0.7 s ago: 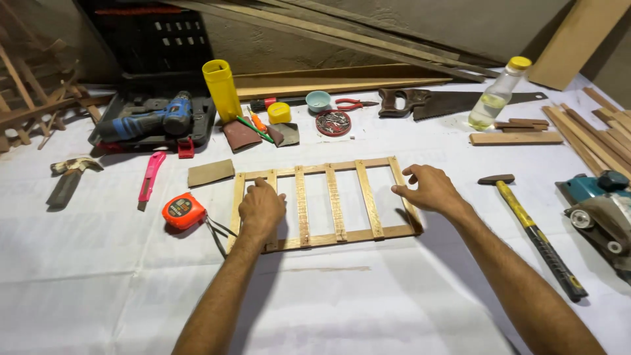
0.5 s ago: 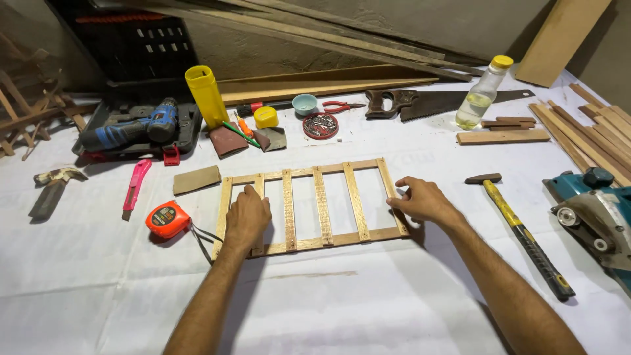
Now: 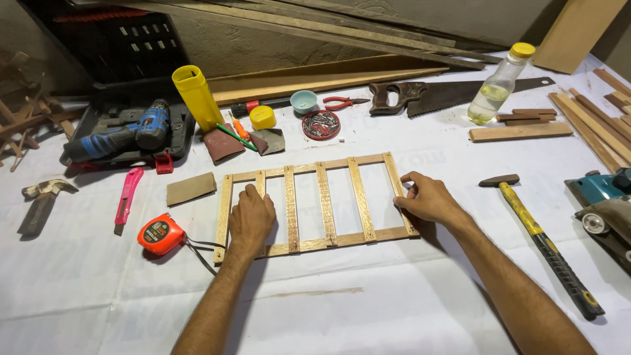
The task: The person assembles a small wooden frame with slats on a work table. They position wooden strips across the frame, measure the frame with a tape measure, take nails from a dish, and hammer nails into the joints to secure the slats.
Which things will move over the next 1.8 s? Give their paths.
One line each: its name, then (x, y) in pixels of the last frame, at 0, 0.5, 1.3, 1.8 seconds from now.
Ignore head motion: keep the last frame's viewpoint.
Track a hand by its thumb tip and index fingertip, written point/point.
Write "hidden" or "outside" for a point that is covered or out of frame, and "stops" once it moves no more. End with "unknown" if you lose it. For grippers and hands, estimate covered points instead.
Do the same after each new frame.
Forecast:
left hand: (269, 199)/(254, 196) (297, 199)/(278, 183) (368, 232)/(368, 208) (322, 140)/(321, 137)
right hand: (397, 202)/(406, 183) (410, 197)/(418, 182) (417, 213)/(420, 204) (365, 160)/(369, 154)

